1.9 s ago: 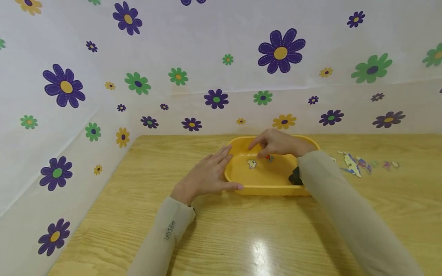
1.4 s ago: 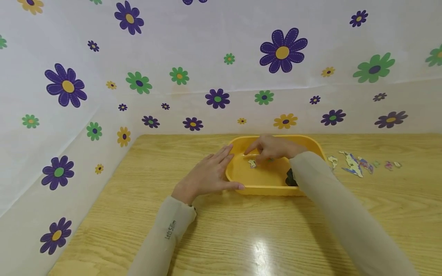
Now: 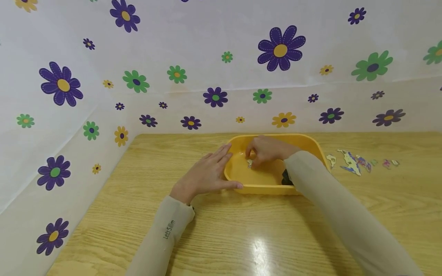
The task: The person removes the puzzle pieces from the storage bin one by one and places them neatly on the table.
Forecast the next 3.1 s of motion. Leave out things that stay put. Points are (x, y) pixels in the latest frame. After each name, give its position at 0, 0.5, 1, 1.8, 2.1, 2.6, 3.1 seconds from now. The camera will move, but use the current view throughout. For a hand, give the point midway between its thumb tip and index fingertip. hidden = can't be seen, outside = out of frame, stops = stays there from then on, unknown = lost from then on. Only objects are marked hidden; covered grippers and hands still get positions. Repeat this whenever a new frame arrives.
small white puzzle piece: (249, 163) (249, 162) (255, 152) (279, 137) (289, 135) (309, 133) (330, 134)
right hand: (249, 163) (250, 162) (254, 153) (277, 139) (285, 137) (304, 135) (323, 137)

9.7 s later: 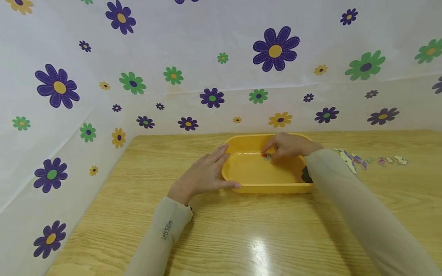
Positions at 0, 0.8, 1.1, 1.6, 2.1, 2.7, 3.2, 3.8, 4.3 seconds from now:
small red and blue puzzle piece: (267, 156) (267, 157) (266, 156) (263, 151) (271, 137) (298, 131) (312, 132) (341, 134) (366, 139)
right hand: (266, 158) (266, 159) (266, 158) (264, 152) (271, 139) (294, 134) (310, 135) (336, 137) (359, 140)

